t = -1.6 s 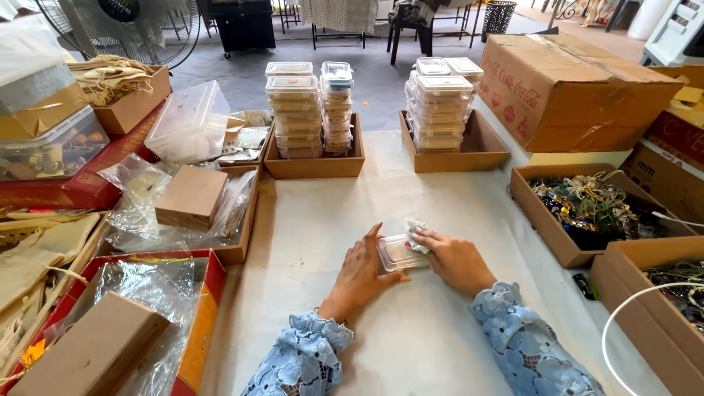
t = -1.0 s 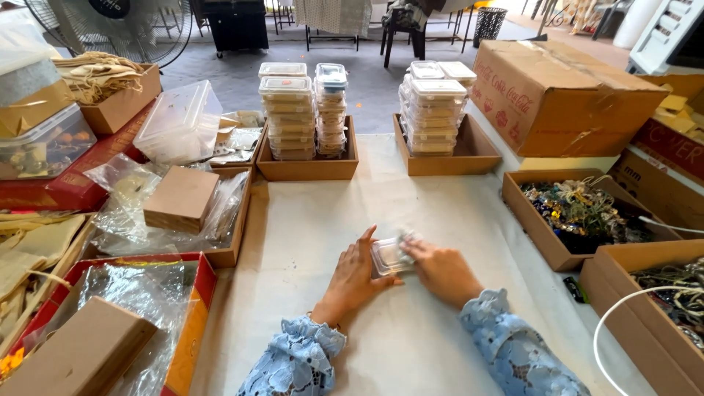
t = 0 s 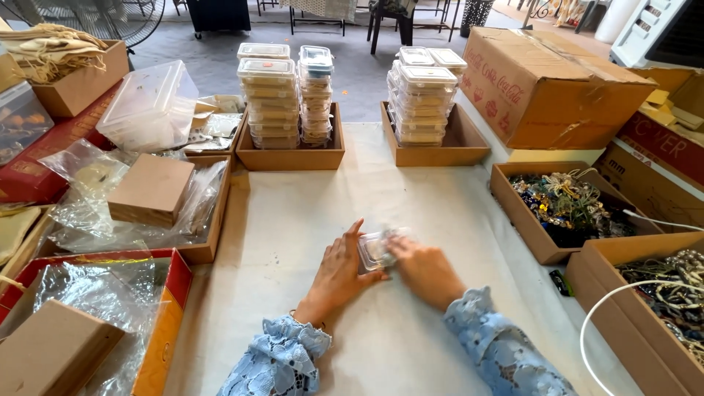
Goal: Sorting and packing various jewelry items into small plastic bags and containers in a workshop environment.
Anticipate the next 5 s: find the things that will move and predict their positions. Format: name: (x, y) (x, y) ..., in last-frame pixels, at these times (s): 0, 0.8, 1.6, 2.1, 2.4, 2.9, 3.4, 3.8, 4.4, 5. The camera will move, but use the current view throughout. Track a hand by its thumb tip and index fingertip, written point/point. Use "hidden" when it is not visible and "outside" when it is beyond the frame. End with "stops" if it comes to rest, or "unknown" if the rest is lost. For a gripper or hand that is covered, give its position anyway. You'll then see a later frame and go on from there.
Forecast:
small clear plastic lidded container: (380, 250) (379, 248) (373, 230) (397, 223) (387, 219) (365, 214) (282, 120) (267, 70) (267, 51) (266, 59)
white wiping cloth: (389, 244) (386, 243) (465, 233) stops
left hand: (385, 279)/(357, 218) (386, 278)/(357, 217) (380, 252)/(337, 211) (374, 241)/(365, 208) (366, 239)/(362, 214) (353, 237)/(350, 216) (276, 139)/(269, 120) (258, 86)/(256, 64) (257, 57)/(260, 40) (268, 80)/(268, 53)
right hand: (402, 262)/(387, 241) (397, 258)/(382, 242) (404, 251)/(391, 220) (405, 238)/(407, 214) (396, 232)/(394, 209) (376, 244)/(398, 201) (379, 246)/(381, 210) (380, 240)/(375, 216) (379, 243)/(374, 230) (381, 239)/(377, 229)

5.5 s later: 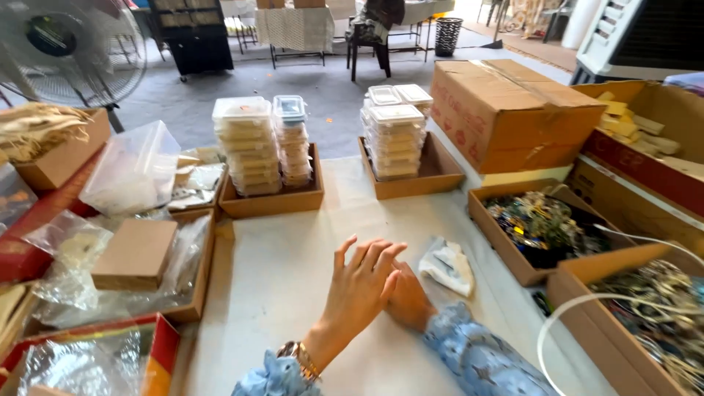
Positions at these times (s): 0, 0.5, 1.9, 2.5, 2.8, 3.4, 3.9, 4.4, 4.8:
white wiping cloth: (448, 266) (440, 263) (430, 286) stops
beige cord necklace: hidden hidden hidden hidden hidden (547, 204) (549, 198) (554, 197) (606, 192)
left hand: (397, 273)/(400, 244) (408, 363)/(400, 329) stops
right hand: (370, 289)/(366, 271) (433, 285)/(432, 265) (530, 214)/(550, 209) (569, 222)/(572, 219) (547, 231)/(556, 231) (567, 209)/(570, 208) (561, 223)/(574, 209) (577, 194)/(569, 195) (645, 179)/(651, 158)

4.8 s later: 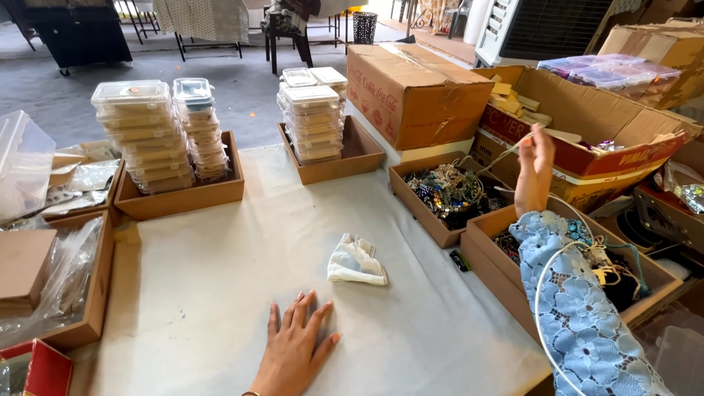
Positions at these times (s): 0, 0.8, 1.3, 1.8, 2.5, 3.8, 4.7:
beige cord necklace: (500, 156) (445, 175) hidden hidden hidden hidden hidden
left hand: (335, 336)/(327, 301) (334, 336)/(326, 300) (332, 334)/(324, 298) (332, 333)/(325, 299) (332, 332)/(325, 297) (315, 320)/(318, 307) (316, 320)/(320, 306)
right hand: (528, 141)/(533, 125) (447, 190)/(450, 187) (464, 180)/(480, 193) (455, 178)/(472, 200) (457, 178)/(465, 194) (470, 183)/(466, 189) (435, 183)/(427, 177)

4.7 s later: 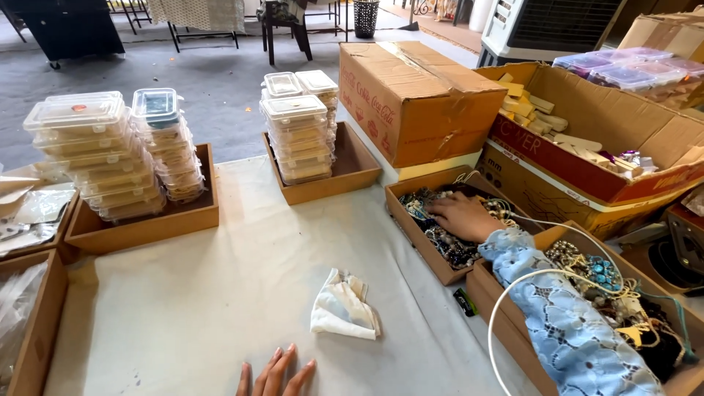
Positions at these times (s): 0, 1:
right hand: (444, 214)/(434, 206) (455, 190)/(458, 185)

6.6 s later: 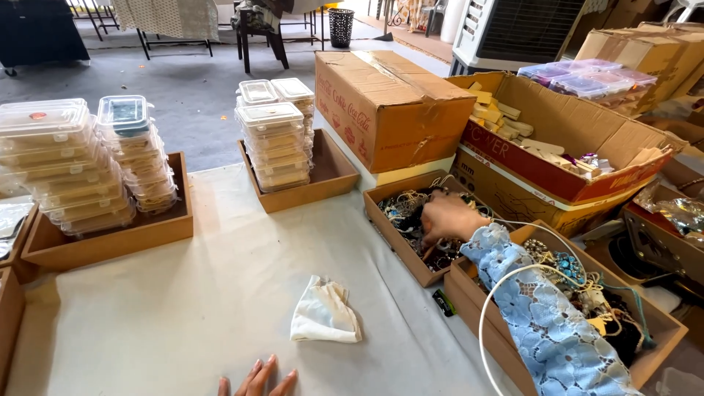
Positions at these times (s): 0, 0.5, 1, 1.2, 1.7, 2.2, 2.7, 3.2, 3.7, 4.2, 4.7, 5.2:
clear crystal bead strand: hidden hidden (450, 177) (449, 187) (231, 326) (228, 361) (245, 363) (237, 386) (241, 369) (252, 365) (248, 364) (248, 369)
right hand: (424, 247)/(428, 237) (422, 244)/(427, 236) (469, 149)/(471, 146) (475, 123)/(472, 122) (259, 269)/(261, 260) (292, 316)/(284, 304) (301, 313)/(302, 304) (291, 345)/(281, 344) (291, 344)/(281, 329) (303, 336)/(292, 326) (315, 323)/(298, 318) (306, 345)/(289, 344)

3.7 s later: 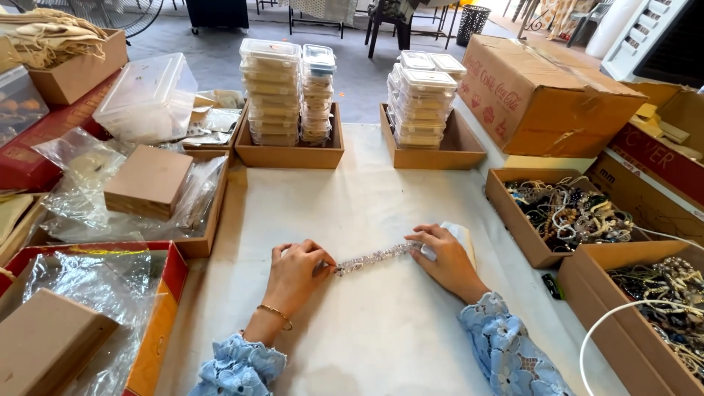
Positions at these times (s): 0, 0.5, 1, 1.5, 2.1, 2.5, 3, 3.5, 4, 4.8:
white wiping cloth: (460, 239) (460, 239) (460, 239) (460, 239) (460, 239) (460, 239) (443, 242) (433, 243) (392, 261) (441, 246)
left hand: (331, 268)/(330, 268) (347, 278)/(335, 272) (339, 282)/(332, 275) (345, 275)/(341, 271) (354, 281)/(354, 274) (342, 276)/(335, 273) stops
right hand: (413, 252)/(408, 239) (421, 252)/(413, 243) (431, 248)/(418, 239) (425, 258)/(412, 252) (421, 253)/(416, 242) (429, 251)/(421, 242) (439, 249)/(432, 232) (444, 251)/(427, 237) (413, 270)/(385, 254) (448, 253)/(433, 246)

